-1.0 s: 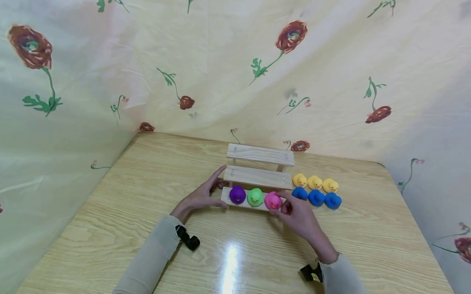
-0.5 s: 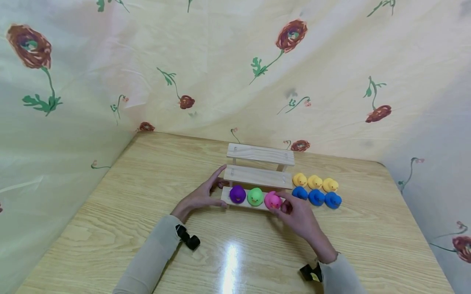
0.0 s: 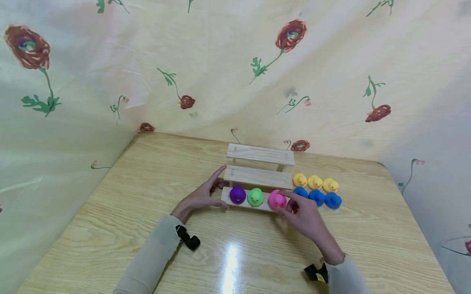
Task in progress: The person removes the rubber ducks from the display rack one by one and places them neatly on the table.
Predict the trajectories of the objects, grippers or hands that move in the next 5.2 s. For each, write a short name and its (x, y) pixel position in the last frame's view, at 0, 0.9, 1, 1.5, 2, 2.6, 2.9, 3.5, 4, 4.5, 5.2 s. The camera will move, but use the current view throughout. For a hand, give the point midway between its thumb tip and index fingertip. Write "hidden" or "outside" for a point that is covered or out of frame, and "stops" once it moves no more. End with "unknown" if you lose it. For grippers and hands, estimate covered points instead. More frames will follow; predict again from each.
pink rubber duck: (277, 201) (295, 198) (297, 199) (301, 202) (300, 207) stops
right hand: (286, 201) (302, 202) (304, 203) (309, 206) (308, 210) (309, 212) (309, 211) (311, 212) (312, 206) (309, 198) (288, 191)

